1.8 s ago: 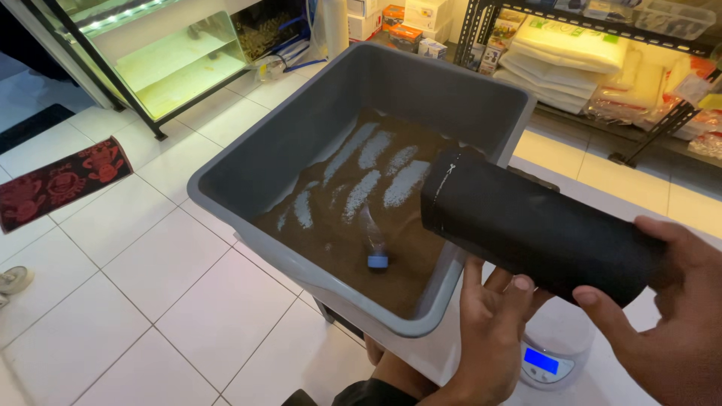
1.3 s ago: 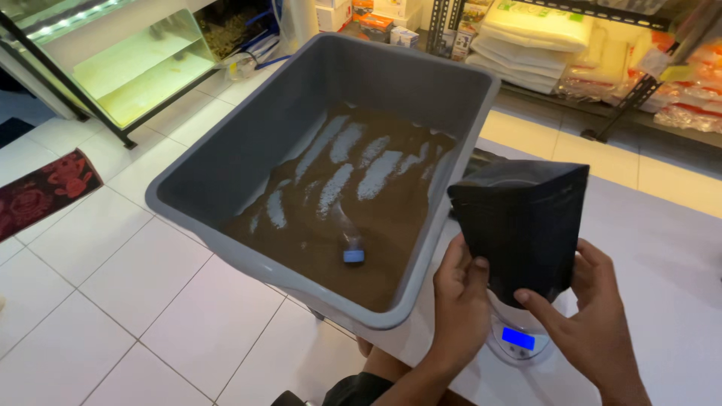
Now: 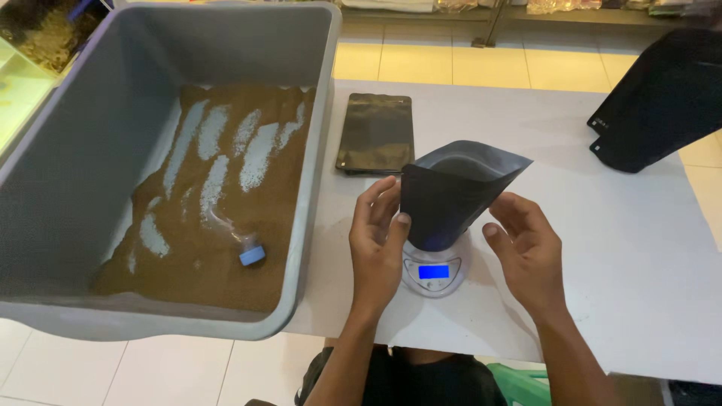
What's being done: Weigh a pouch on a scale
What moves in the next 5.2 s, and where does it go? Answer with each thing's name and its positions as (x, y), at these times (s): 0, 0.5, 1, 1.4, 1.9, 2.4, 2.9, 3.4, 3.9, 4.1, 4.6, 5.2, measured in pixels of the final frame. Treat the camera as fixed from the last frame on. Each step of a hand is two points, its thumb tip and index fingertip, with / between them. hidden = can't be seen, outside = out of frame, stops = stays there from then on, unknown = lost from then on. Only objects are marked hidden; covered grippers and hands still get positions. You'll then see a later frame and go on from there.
black stand-up pouch: (453, 197) (457, 198) (584, 252) (608, 305) (633, 311) (655, 321) (646, 310) (641, 318) (631, 322) (660, 331) (644, 330) (642, 328)
left hand: (405, 218)/(393, 177) (409, 208)/(409, 200) (517, 242)/(514, 244) (534, 261)/(540, 259) (559, 283)/(584, 266) (614, 296)/(623, 283) (610, 297)/(612, 278) (585, 287)/(589, 283) (576, 299)/(580, 294) (576, 287)/(581, 278) (601, 298)/(605, 297) (567, 289)/(575, 285)
right hand: (487, 228)/(496, 196) (479, 214)/(480, 199) (584, 261)/(576, 255) (622, 304)/(613, 291) (600, 300)/(610, 279) (611, 295)/(624, 289) (614, 293)/(634, 281) (624, 297)/(645, 298) (639, 304)/(664, 318) (631, 326)/(652, 306) (589, 303)/(607, 305) (621, 305)/(636, 307)

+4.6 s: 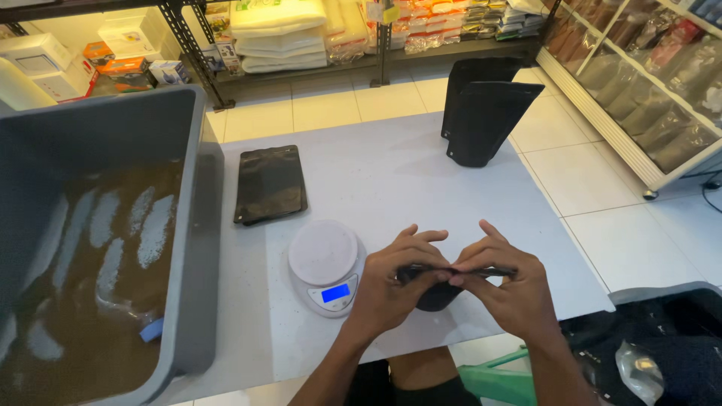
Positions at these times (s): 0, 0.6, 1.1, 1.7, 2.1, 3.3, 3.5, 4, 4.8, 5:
black stand-up pouch: (442, 285) (444, 285) (446, 284) (477, 190) (501, 141) (455, 163) stops
black stand-up pouch: (270, 183) (270, 183) (270, 183) (270, 183) (270, 183) (270, 183) (270, 183) (267, 181) (297, 200) (314, 217)
left hand: (447, 272)/(447, 270) (423, 272)/(421, 267) (431, 303)/(429, 265) (461, 220)/(449, 189) (483, 175)/(444, 130) (338, 228)/(323, 207) (307, 255)/(300, 236) (281, 272)/(282, 253) (266, 238)/(268, 225) (301, 247)/(297, 228)
right hand: (448, 279)/(458, 276) (474, 274)/(483, 272) (455, 308)/(451, 273) (476, 222)/(492, 198) (496, 179)/(510, 153) (346, 212)/(345, 181) (302, 215)/(295, 189) (279, 211)/(277, 193) (383, 199)/(380, 176) (319, 278)/(315, 225)

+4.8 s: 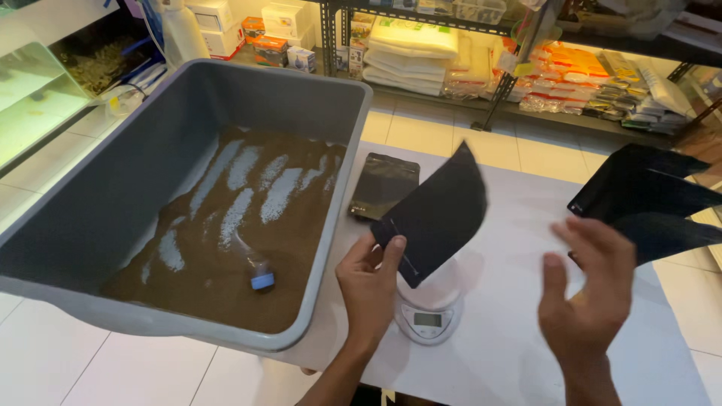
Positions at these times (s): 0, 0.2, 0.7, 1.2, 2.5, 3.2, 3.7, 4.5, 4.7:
black stand-up pouch: (435, 217) (456, 240) (426, 251) (415, 222) (476, 223) (483, 252) (489, 268) (509, 277) (501, 278)
left hand: (402, 241)/(403, 229) (444, 263)/(440, 244) (455, 301)/(449, 256) (446, 293)/(443, 255) (491, 295)/(485, 297) (436, 264)/(401, 228) (433, 241)/(432, 235) (424, 270)/(422, 275) (421, 271)/(423, 262)
right hand: (545, 251)/(547, 228) (443, 298)/(461, 248) (455, 321)/(451, 273) (451, 287)/(449, 284) (501, 322)/(483, 295) (533, 305)/(528, 278) (520, 313)/(516, 298) (560, 308)/(552, 295) (554, 321)/(554, 327)

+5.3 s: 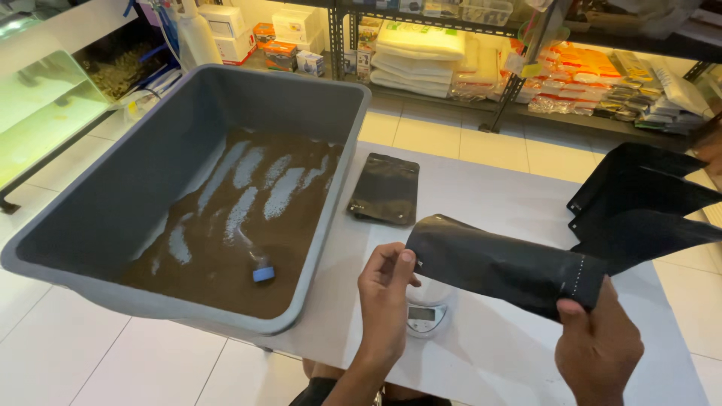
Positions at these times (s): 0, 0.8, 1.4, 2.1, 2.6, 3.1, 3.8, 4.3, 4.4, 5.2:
black stand-up pouch: (504, 266) (335, 208) (147, 189) (163, 201) (178, 203) (175, 201) (213, 215) (205, 210) (204, 209) (218, 216)
clear bottle scoop with blue cap: (256, 257) (256, 257) (256, 257) (261, 253) (293, 213) (263, 260) (261, 168) (274, 174) (274, 194) (304, 151)
left hand: (409, 252)/(413, 256) (363, 257)/(331, 146) (184, 201)/(91, 139) (194, 216)/(127, 162) (207, 225)/(139, 166) (204, 221)/(142, 165) (233, 243)/(196, 180) (226, 235)/(180, 179) (225, 235)/(177, 178) (237, 245)/(200, 180)
right hand: (570, 297)/(587, 271) (366, 272)/(372, 233) (290, 236)/(300, 229) (300, 255)/(278, 250) (316, 203)/(276, 210) (307, 280)/(280, 291) (299, 180)/(250, 157) (315, 150)/(275, 160) (302, 195)/(270, 194) (323, 160)/(296, 137)

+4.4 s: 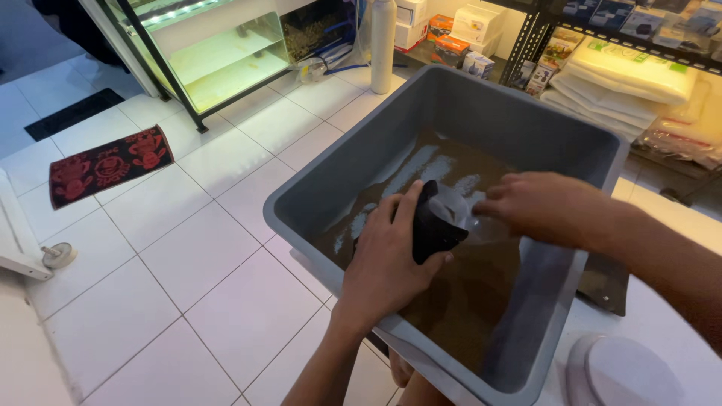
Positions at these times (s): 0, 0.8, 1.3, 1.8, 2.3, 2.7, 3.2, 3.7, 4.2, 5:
black stand-up pouch: (438, 223) (447, 234) (438, 222) (430, 218) (437, 224) (442, 234) (437, 221) (439, 224) (443, 241) (427, 216)
clear bottle scoop with blue cap: (483, 220) (556, 195) (518, 179) (453, 281) (547, 185) (498, 195) (486, 254) (526, 231) (499, 197) (449, 276)
left hand: (450, 257)/(421, 183) (458, 272)/(440, 191) (451, 258)/(427, 182) (445, 250)/(416, 175) (451, 258)/(429, 183) (457, 269)/(438, 192) (451, 255)/(424, 180) (454, 259)/(428, 185) (458, 277)/(443, 201) (443, 244)/(406, 174)
right hand: (511, 231)/(475, 217) (579, 213)/(544, 173) (566, 212)/(517, 160) (450, 311)/(439, 296) (573, 199)/(550, 168) (548, 217)/(500, 174) (490, 282)/(486, 266) (538, 244)/(515, 227) (536, 217)/(501, 174) (450, 303)/(445, 287)

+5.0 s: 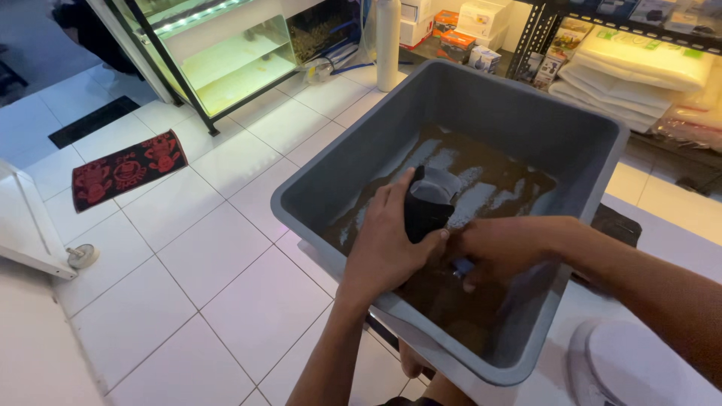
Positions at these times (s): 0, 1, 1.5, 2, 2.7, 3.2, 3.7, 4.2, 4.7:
black stand-up pouch: (429, 205) (435, 218) (433, 217) (436, 219) (435, 220) (435, 221) (441, 224) stops
clear bottle scoop with blue cap: (453, 264) (513, 153) (468, 278) (532, 170) (501, 180) (471, 272) (538, 173) (509, 178) (477, 273)
left hand: (445, 231)/(408, 166) (455, 242)/(427, 175) (448, 239)/(419, 172) (454, 245)/(426, 178) (453, 246)/(427, 180) (444, 244)/(420, 178) (454, 252)/(433, 185) (454, 257)/(436, 190) (446, 259)/(431, 189)
right hand: (456, 290)/(450, 275) (554, 174)/(520, 137) (471, 305)/(473, 291) (565, 181)/(546, 155) (544, 184)/(505, 163) (473, 295)/(481, 286) (576, 185)/(553, 158) (560, 191)/(518, 158) (490, 293)/(467, 282)

